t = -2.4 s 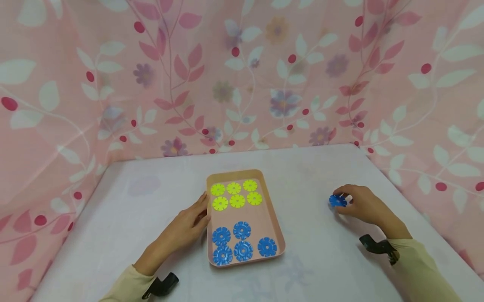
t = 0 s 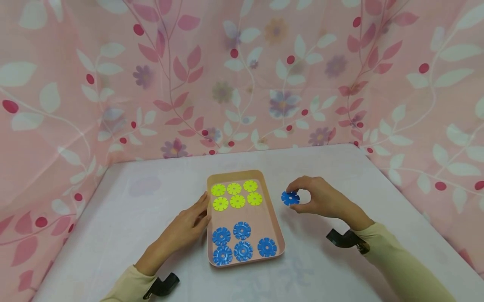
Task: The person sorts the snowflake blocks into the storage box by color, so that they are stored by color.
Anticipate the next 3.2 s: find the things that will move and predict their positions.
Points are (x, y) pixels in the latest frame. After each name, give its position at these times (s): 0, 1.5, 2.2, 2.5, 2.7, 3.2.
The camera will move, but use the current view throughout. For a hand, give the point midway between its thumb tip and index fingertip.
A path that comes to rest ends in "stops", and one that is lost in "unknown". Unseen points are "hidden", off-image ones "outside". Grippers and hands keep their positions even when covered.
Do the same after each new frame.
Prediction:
blue snowflake block: (290, 198) (265, 216) (261, 222) stops
right hand: (288, 203) (261, 222) (258, 228) stops

